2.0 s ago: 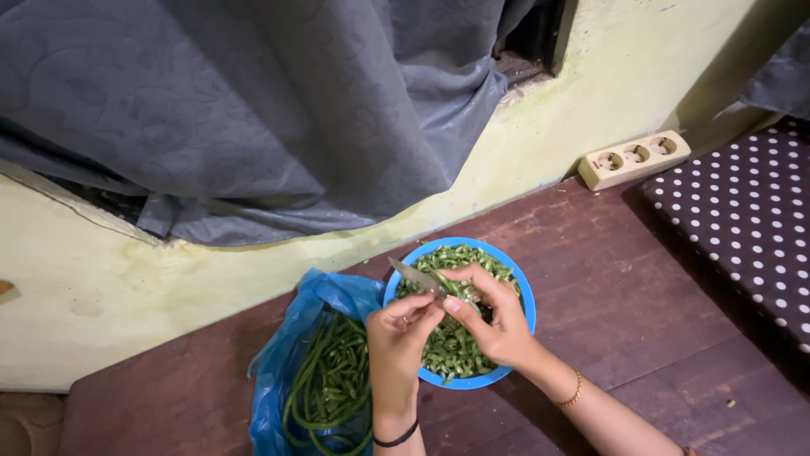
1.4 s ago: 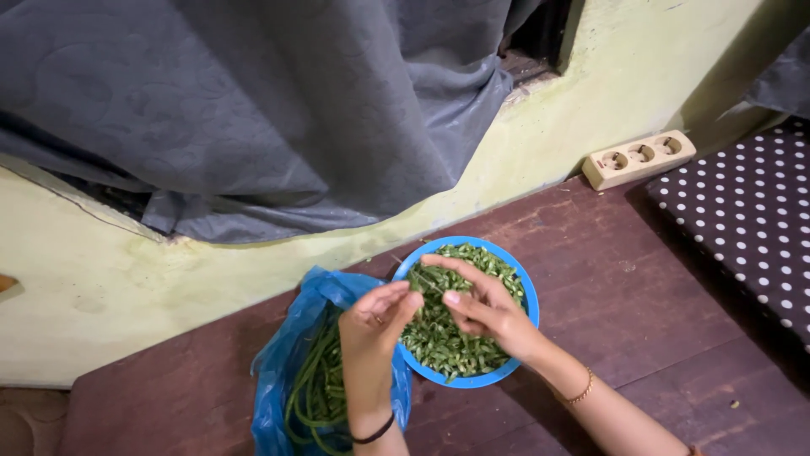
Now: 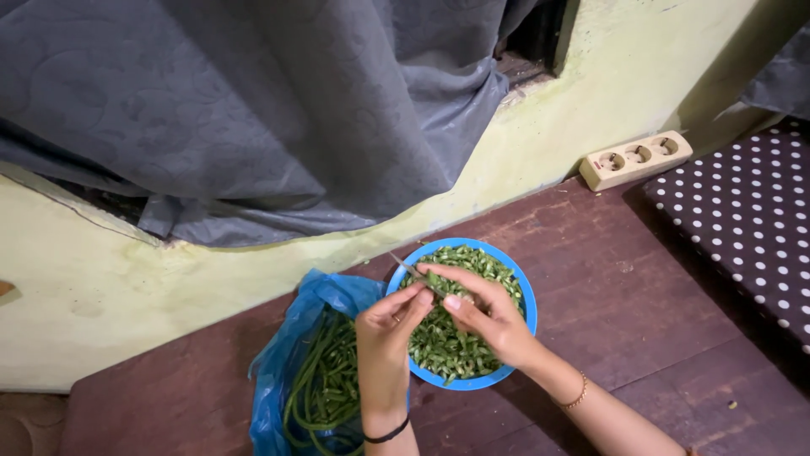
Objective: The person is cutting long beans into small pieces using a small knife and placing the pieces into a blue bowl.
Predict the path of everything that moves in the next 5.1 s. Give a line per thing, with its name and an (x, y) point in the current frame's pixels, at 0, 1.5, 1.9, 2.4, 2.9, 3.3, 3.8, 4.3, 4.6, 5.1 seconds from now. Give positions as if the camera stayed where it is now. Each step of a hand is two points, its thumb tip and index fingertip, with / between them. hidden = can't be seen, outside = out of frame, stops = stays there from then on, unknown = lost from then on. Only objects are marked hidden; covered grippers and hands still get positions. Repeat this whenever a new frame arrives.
small knife with green handle: (440, 295) (475, 311) (471, 315) (463, 337) outside outside outside outside outside outside
left hand: (427, 300)/(425, 281) (331, 382)/(330, 367) (283, 426)/(284, 406) (316, 454)/(316, 450) outside outside outside outside outside outside
right hand: (449, 300)/(427, 265) (475, 296)/(458, 272) (477, 344)/(458, 280) (478, 373)/(459, 310) outside outside outside outside outside outside

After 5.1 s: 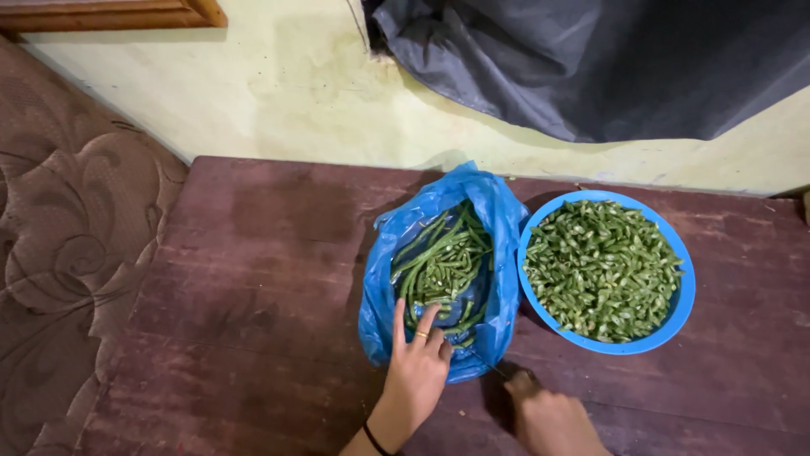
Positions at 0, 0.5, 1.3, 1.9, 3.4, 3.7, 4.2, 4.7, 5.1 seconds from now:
small knife with green handle: (509, 377) (543, 332) (538, 295) (569, 212) (499, 244) (503, 226) (489, 232) (499, 243) (466, 273)
long green bean: hidden hidden (456, 291) (521, 261) (397, 260) (430, 257) (490, 336) (463, 311) (458, 324)
left hand: (445, 355)/(439, 353) (464, 352)/(469, 347) (423, 299)/(421, 289) (419, 243)/(410, 206) (332, 201)/(318, 187) (390, 290)/(386, 273) (454, 255)/(454, 227) (437, 247)/(439, 236) (440, 255)/(438, 244)
right hand: (518, 401)/(518, 385) (534, 352)/(546, 328) (509, 315)/(514, 293) (531, 224)/(521, 226) (481, 271)/(485, 222) (491, 219)/(465, 219) (463, 253)/(453, 266) (512, 225)/(470, 219) (467, 271)/(445, 236)

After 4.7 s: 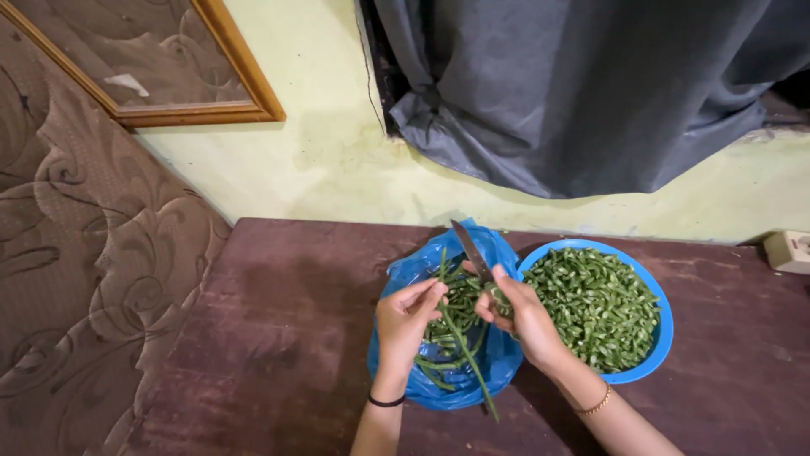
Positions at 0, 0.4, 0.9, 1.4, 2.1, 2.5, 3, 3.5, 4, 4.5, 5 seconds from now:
small knife with green handle: (489, 284) (463, 310) (456, 302) (558, 301) (622, 274) (635, 261) (620, 261) (635, 255) (632, 259) (625, 257) (632, 255)
long green bean: (463, 345) (459, 355) (467, 372) (531, 358) (617, 342) (601, 313) (605, 315) (616, 334) (603, 303) (608, 332) (601, 314)
left hand: (439, 289)/(441, 281) (443, 297)/(441, 287) (450, 308)/(447, 303) (521, 286)/(523, 280) (602, 271)/(602, 259) (605, 258)/(606, 246) (601, 252)/(600, 240) (627, 268)/(627, 260) (607, 250)/(607, 239) (610, 258)/(609, 249) (602, 249)/(601, 241)
right hand: (497, 268)/(465, 266) (463, 307)/(445, 280) (456, 300)/(450, 296) (563, 297)/(533, 268) (629, 278)/(618, 262) (642, 258)/(621, 233) (625, 268)/(617, 232) (645, 257)/(634, 255) (636, 263)/(626, 225) (627, 264)/(622, 251) (637, 260)/(623, 225)

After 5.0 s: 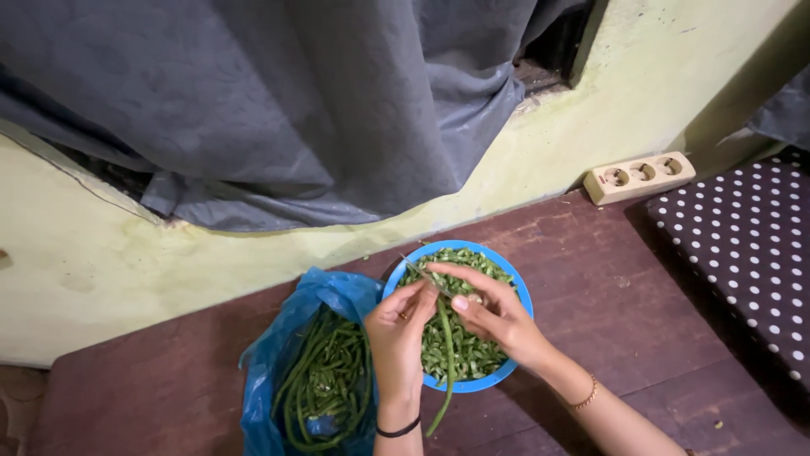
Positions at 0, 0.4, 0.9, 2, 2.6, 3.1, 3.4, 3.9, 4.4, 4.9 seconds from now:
small knife with green handle: (451, 296) (454, 302) (471, 287) (463, 285) (455, 295) (457, 293) (457, 296) (466, 288) (455, 303) (464, 288)
long green bean: (451, 361) (447, 364) (460, 364) (477, 368) (445, 353) (447, 345) (447, 348) (457, 348) (442, 343) (455, 349)
left hand: (429, 291)/(429, 279) (436, 303)/(433, 289) (460, 307)/(460, 292) (459, 303)/(455, 288) (437, 291)/(436, 282) (443, 296)/(439, 281) (445, 302)/(441, 290) (465, 320)/(466, 312) (435, 299)/(432, 288) (463, 312)/(462, 304)
right hand: (455, 303)/(434, 265) (460, 309)/(441, 271) (475, 292)/(459, 278) (465, 293)/(469, 289) (462, 299)/(443, 277) (463, 303)/(448, 265) (465, 304)/(451, 276) (473, 289)/(473, 287) (461, 311)/(441, 274) (469, 293)/(466, 286)

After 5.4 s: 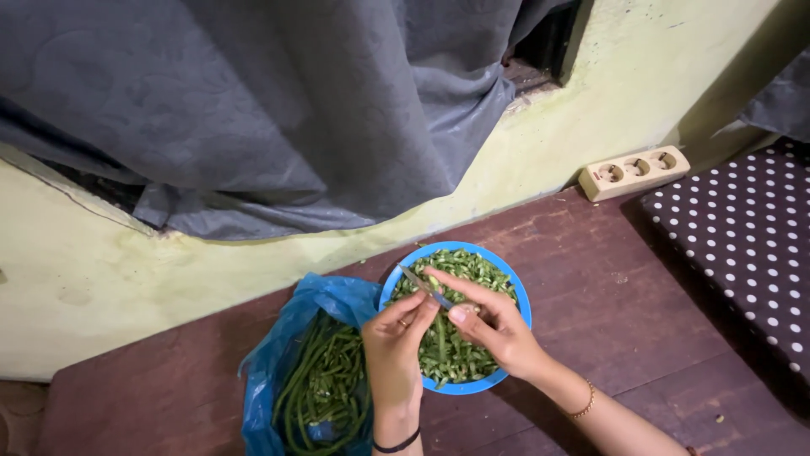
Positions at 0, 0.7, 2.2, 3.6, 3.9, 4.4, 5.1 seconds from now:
small knife with green handle: (448, 307) (460, 289) (451, 304) (454, 303) (454, 311) (454, 309) (455, 303)
long green bean: (440, 338) (454, 347) (443, 334) (455, 341) (443, 337) (451, 339) (445, 331)
left hand: (431, 305)/(428, 289) (458, 317)/(456, 305) (435, 305)/(432, 292) (447, 313)/(445, 303) (429, 304)/(430, 293) (440, 311)/(437, 298) (443, 305)/(440, 290)
right hand: (452, 314)/(433, 271) (464, 293)/(462, 287) (457, 312)/(437, 272) (460, 310)/(452, 300) (459, 316)/(436, 280) (458, 317)/(443, 284) (461, 308)/(446, 270)

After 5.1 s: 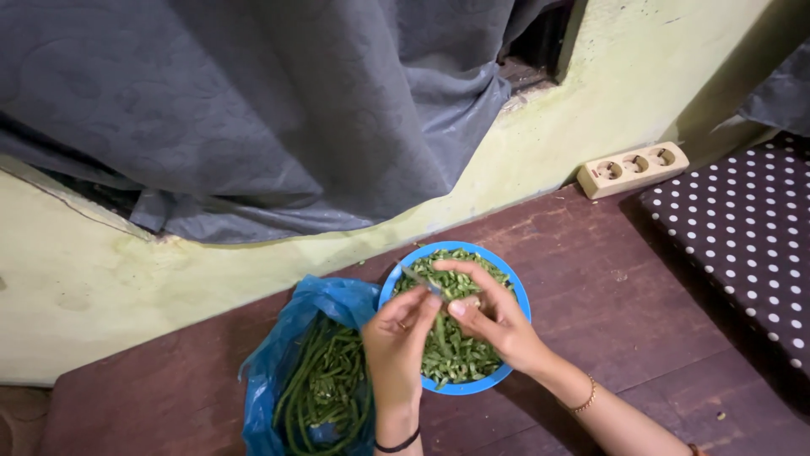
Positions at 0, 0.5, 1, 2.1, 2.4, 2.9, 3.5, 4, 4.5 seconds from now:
long green bean: (439, 328) (443, 333) (456, 336) (451, 337) (436, 334) (437, 329) (453, 337) (439, 327) (455, 338)
right hand: (453, 306)/(439, 268) (450, 317)/(436, 279) (457, 302)/(453, 296) (453, 308)/(445, 296) (452, 310)/(431, 274) (448, 315)/(431, 272) (455, 299)/(453, 294) (446, 313)/(428, 273) (452, 304)/(447, 292)

